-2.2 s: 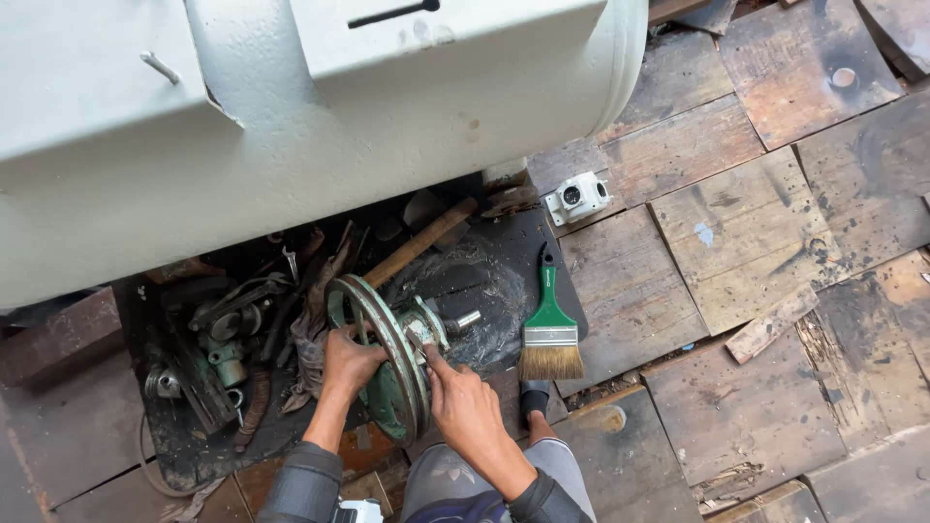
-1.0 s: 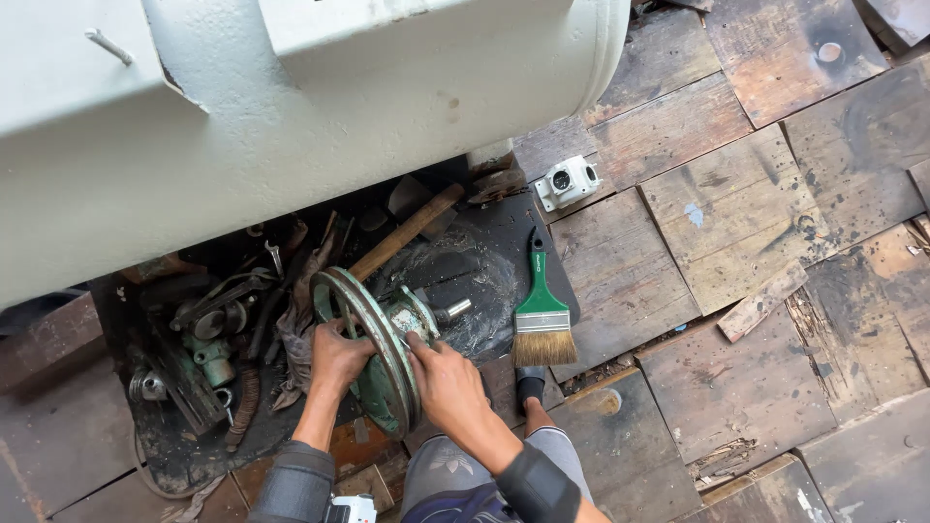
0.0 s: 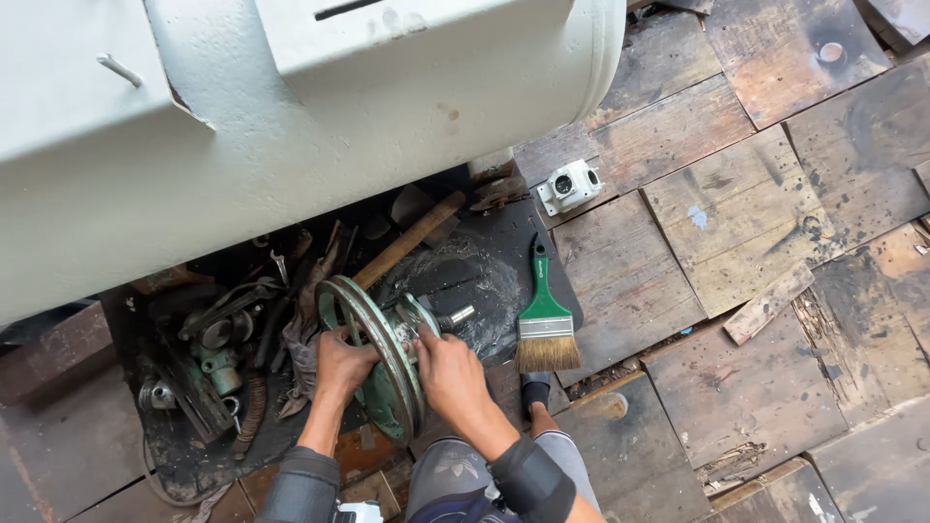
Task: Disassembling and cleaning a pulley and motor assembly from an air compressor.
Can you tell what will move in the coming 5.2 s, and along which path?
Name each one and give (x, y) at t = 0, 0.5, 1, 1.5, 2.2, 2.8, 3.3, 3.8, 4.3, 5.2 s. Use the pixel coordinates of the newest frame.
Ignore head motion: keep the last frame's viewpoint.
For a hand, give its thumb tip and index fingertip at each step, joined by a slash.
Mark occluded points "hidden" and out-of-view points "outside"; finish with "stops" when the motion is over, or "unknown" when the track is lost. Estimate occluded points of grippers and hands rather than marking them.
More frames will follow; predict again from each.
thin metal scraper blade: (414, 328) (409, 345) (409, 342) (409, 340) (429, 352) (434, 355) (438, 358) (435, 356) (431, 357) (435, 350)
left hand: (394, 343)/(377, 336) (389, 341)/(375, 334) (389, 342)/(376, 333) (392, 341)/(378, 334) (394, 345)/(375, 338) (399, 347)/(373, 338) (370, 335)/(365, 331) (365, 329)/(362, 332) stops
right hand: (419, 342)/(419, 335) (414, 359)/(413, 341) (416, 354)/(416, 342) (414, 349)/(413, 339) (436, 361)/(434, 353) (433, 363)/(433, 335) (437, 364)/(435, 339) (432, 366)/(430, 343) stops

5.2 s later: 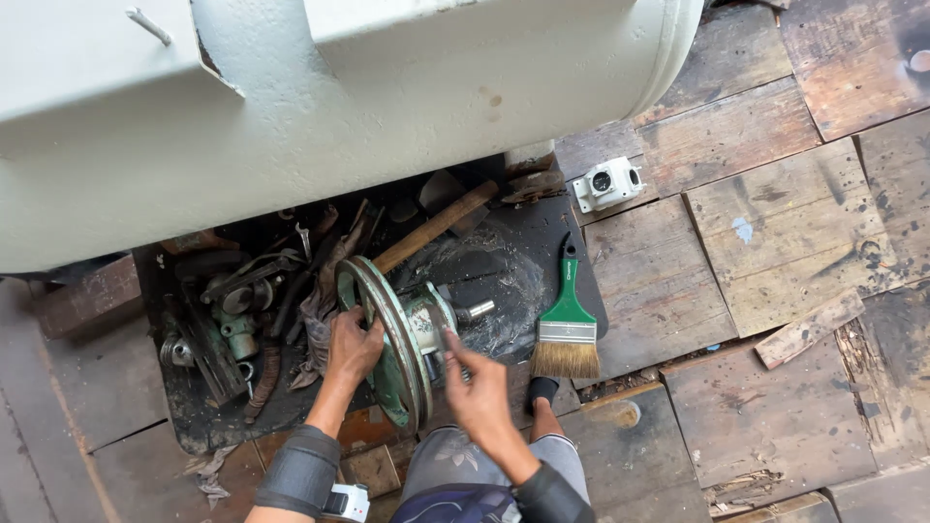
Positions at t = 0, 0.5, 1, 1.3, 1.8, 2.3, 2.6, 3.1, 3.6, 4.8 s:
right hand: (444, 361)/(444, 334) (447, 359)/(447, 336) (446, 356)/(446, 334) (442, 362)/(441, 337) (443, 361)/(444, 339) (441, 357)/(438, 352) (443, 363)/(443, 340) (443, 365)/(444, 344) (440, 369)/(439, 344) (436, 365)/(433, 336)

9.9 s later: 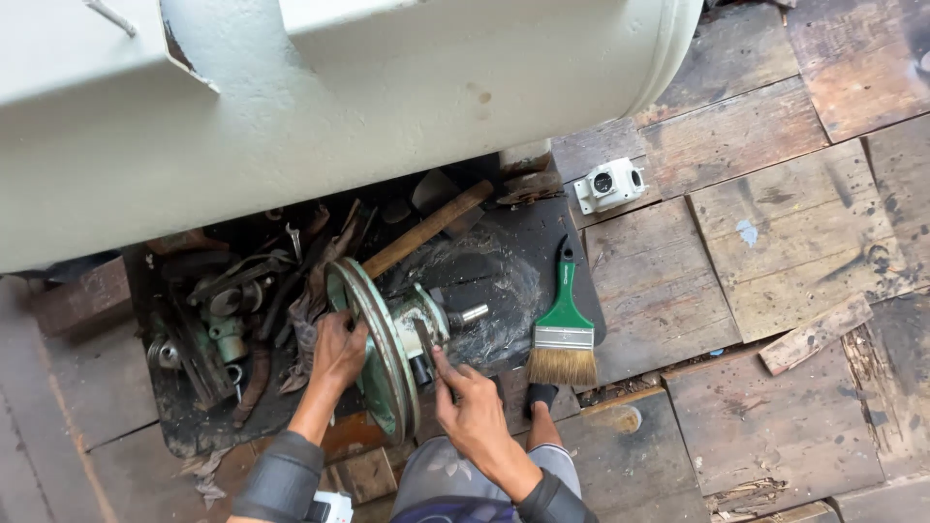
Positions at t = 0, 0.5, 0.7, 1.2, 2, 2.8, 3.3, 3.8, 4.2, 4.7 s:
right hand: (445, 373)/(439, 343) (441, 368)/(432, 340) (436, 372)/(426, 343) (445, 358)/(439, 332) (442, 367)/(436, 339) (442, 371)/(436, 341) (439, 366)/(436, 338) (430, 389)/(431, 344) (428, 373)/(433, 336) (422, 381)/(428, 345)

